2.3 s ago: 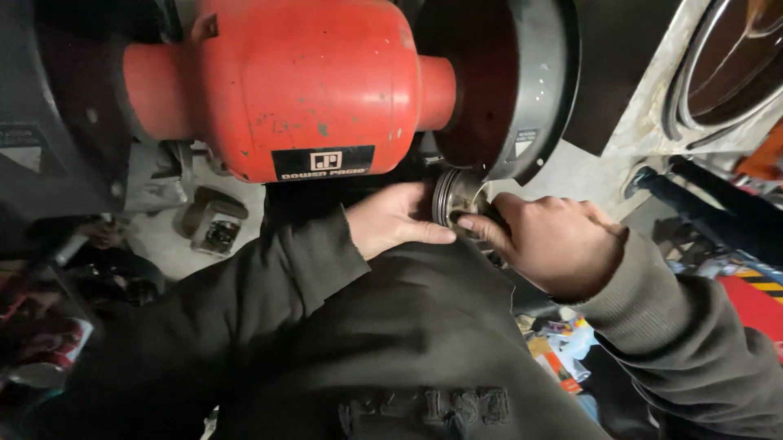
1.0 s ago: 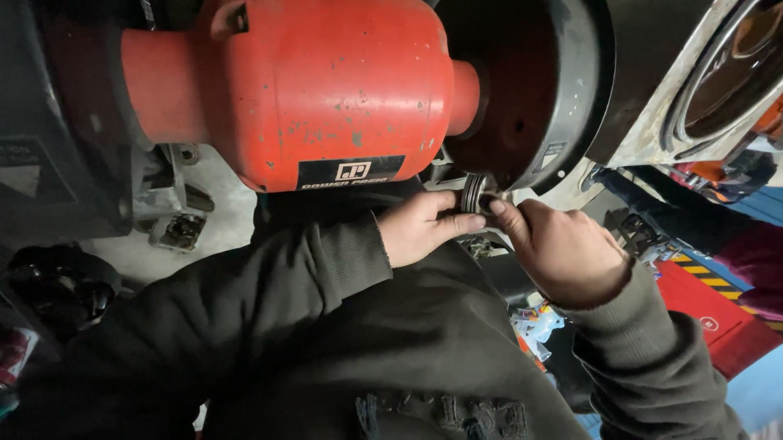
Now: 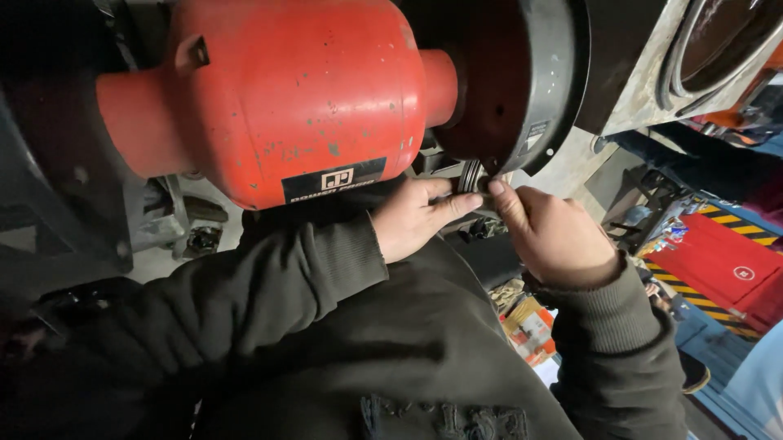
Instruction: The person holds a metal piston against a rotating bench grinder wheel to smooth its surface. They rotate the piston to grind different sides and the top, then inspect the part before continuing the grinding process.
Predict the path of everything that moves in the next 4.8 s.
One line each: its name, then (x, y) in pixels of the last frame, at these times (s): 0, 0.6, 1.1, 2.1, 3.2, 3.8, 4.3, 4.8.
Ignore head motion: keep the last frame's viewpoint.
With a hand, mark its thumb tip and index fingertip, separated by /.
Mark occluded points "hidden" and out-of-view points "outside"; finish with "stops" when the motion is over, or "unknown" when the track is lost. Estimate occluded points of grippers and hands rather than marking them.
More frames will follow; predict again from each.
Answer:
metal piston with connecting rod: (478, 181) (471, 191) (468, 189) (461, 191) (480, 197) (472, 192) stops
left hand: (475, 201)/(477, 203) (460, 225)/(471, 211) (461, 219)/(468, 207) (450, 232)/(435, 216) (469, 231)/(463, 192) (472, 217)/(459, 215) (472, 203)/(465, 209) (463, 226)/(460, 214)
right hand: (498, 192)/(518, 224) (475, 214)/(516, 222) (474, 208)/(513, 221) (470, 227)/(489, 203) (483, 231)/(505, 198) (486, 225)/(509, 200) (488, 214)/(523, 215) (479, 229)/(517, 209)

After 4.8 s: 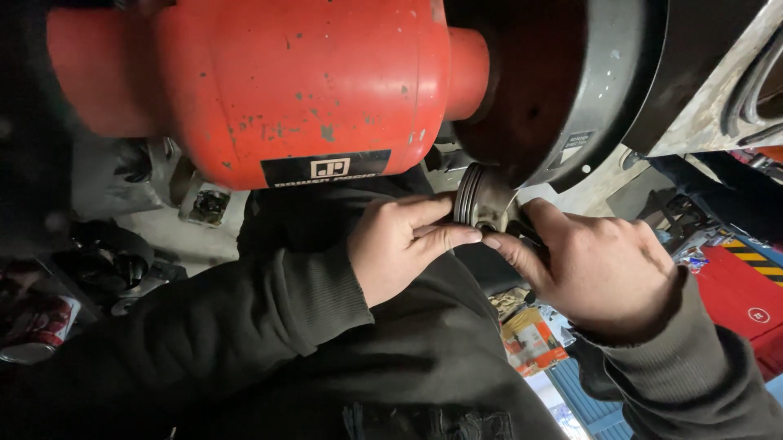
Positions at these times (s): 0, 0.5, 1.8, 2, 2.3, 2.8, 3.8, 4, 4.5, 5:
metal piston with connecting rod: (487, 202) (487, 205) (502, 218) (501, 217) (503, 214) (503, 210) (506, 202) (493, 203) (498, 198) (483, 188)
left hand: (472, 237)/(472, 222) (462, 242)/(460, 191) (494, 246)/(496, 196) (491, 244)/(492, 197) (495, 240)/(493, 193) (492, 230)/(487, 183) (492, 236)/(459, 169) (489, 228)/(447, 163) (494, 226)/(463, 157) (476, 212)/(456, 155)
right hand: (491, 242)/(538, 223) (472, 248)/(496, 209) (484, 252)/(503, 215) (482, 249)/(507, 214) (486, 251)/(505, 213) (497, 247)/(510, 227) (546, 253)/(514, 203) (515, 246)/(508, 211) (529, 227)/(526, 213) (510, 221)/(490, 207)

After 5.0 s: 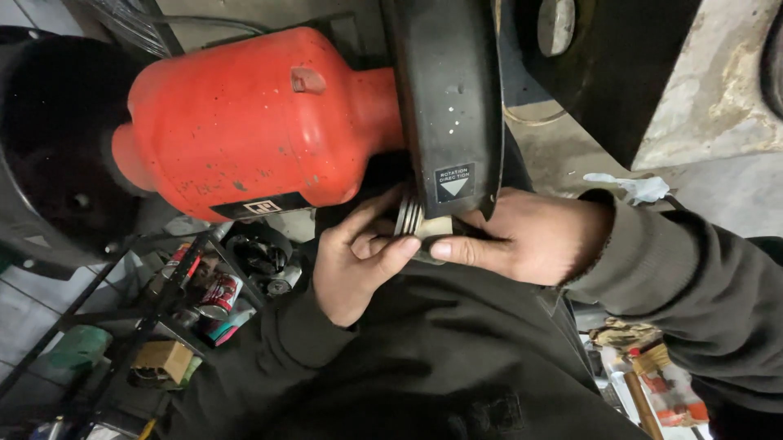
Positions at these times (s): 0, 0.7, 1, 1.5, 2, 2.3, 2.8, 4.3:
metal piston with connecting rod: (425, 220) (411, 217) (409, 216) (426, 231) (431, 230) (429, 226) (424, 228) (414, 234)
left hand: (410, 246)/(401, 189) (395, 246)/(389, 190) (393, 249)/(377, 183) (409, 274)/(392, 189) (413, 268)/(404, 187) (409, 256)/(410, 193) (405, 249)/(406, 203) (403, 283)/(376, 199)
right hand: (435, 255)/(453, 234) (425, 258)/(415, 223) (423, 257)/(418, 218) (436, 278)/(467, 227) (435, 275)/(471, 232) (434, 267)/(470, 237) (436, 258)/(435, 224) (426, 285)/(451, 230)

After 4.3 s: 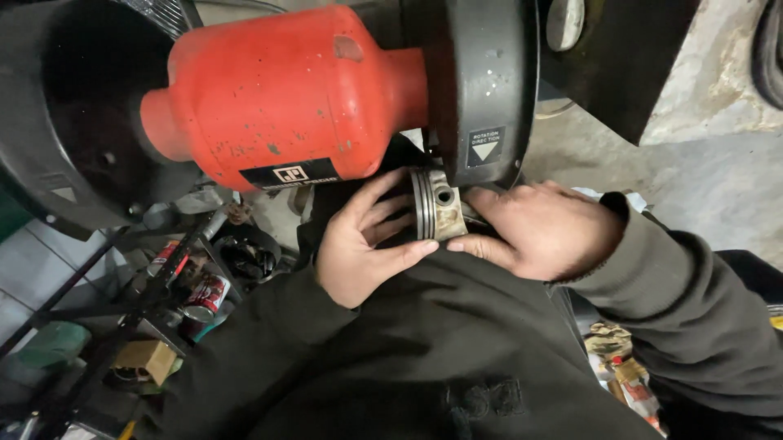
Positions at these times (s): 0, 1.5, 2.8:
left hand: (426, 252)/(402, 172) (435, 246)/(431, 177) (432, 255)/(415, 174)
right hand: (451, 252)/(474, 205) (462, 252)/(495, 214) (461, 264)/(489, 211)

